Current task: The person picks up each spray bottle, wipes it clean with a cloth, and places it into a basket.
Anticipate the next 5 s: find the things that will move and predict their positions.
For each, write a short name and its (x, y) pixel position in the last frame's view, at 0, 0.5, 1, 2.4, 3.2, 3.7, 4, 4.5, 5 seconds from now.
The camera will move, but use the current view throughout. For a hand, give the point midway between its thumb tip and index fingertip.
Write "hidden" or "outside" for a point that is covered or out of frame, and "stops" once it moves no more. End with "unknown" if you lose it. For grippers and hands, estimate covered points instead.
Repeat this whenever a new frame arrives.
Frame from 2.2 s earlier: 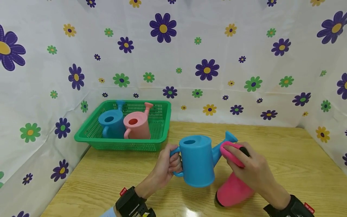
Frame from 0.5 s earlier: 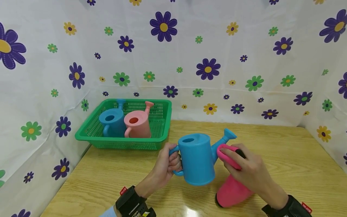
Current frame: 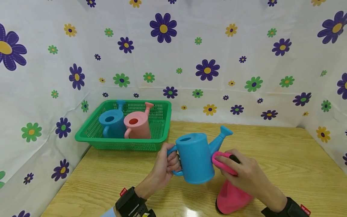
blue plastic watering can: (196, 158) (195, 156) (198, 153) (194, 147) (195, 147) (193, 148) (193, 147) stops
pink cloth with black trim: (232, 187) (232, 187) (232, 181) (224, 191) (225, 187) (229, 180) (229, 179) (228, 181) (226, 187)
right hand: (211, 162) (211, 159) (216, 154) (195, 174) (205, 160) (211, 152) (212, 151) (209, 154) (198, 165)

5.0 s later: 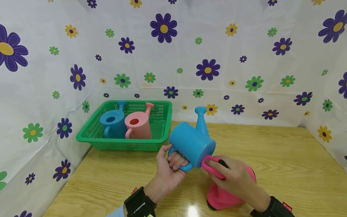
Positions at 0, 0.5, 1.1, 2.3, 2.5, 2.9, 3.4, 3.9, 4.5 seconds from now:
blue plastic watering can: (192, 145) (192, 144) (192, 144) (200, 155) (205, 158) (209, 169) (216, 179) (217, 182) (213, 177)
pink cloth with black trim: (227, 187) (225, 190) (227, 189) (257, 164) (265, 162) (263, 162) (242, 170) (242, 174) (246, 181)
left hand: (165, 150) (165, 149) (165, 150) (178, 157) (184, 168) (186, 178) (189, 180) (190, 182) (186, 178)
right hand: (200, 165) (194, 172) (199, 168) (242, 133) (246, 130) (228, 138) (199, 150) (198, 158) (204, 170)

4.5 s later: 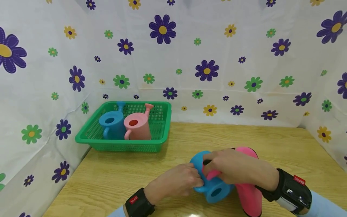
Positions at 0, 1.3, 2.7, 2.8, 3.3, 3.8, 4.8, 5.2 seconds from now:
blue plastic watering can: (212, 178) (218, 186) (218, 186) (217, 185) (214, 181) (212, 180) (216, 183) (216, 182)
pink cloth with black trim: (246, 182) (254, 181) (251, 182) (251, 182) (253, 186) (253, 188) (256, 180) (255, 177)
left hand: (185, 179) (189, 190) (190, 188) (188, 186) (187, 183) (185, 182) (186, 187) (187, 187)
right hand: (203, 171) (208, 164) (204, 166) (205, 167) (209, 174) (209, 179) (209, 159) (208, 152)

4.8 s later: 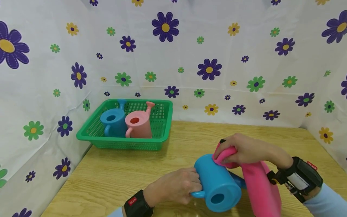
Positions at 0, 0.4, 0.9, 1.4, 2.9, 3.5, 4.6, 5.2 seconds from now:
blue plastic watering can: (217, 183) (217, 181) (217, 180) (212, 175) (212, 178) (214, 180) (210, 174) (207, 170)
pink cloth with black trim: (258, 180) (256, 176) (258, 177) (258, 180) (261, 181) (259, 178) (269, 183) (272, 184)
left hand: (187, 186) (188, 186) (188, 185) (184, 181) (184, 183) (187, 186) (182, 180) (180, 177)
right hand: (210, 158) (210, 151) (211, 153) (214, 162) (218, 167) (213, 155) (223, 167) (229, 169)

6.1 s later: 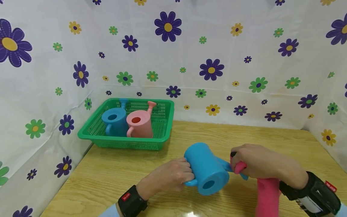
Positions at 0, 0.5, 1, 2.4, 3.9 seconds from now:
blue plastic watering can: (206, 169) (208, 171) (205, 167) (160, 116) hidden
pink cloth with black trim: (267, 188) (258, 188) (252, 183) (279, 184) hidden
left hand: (180, 175) (182, 177) (179, 174) (150, 126) unknown
right hand: (227, 170) (219, 169) (219, 158) (253, 151) unknown

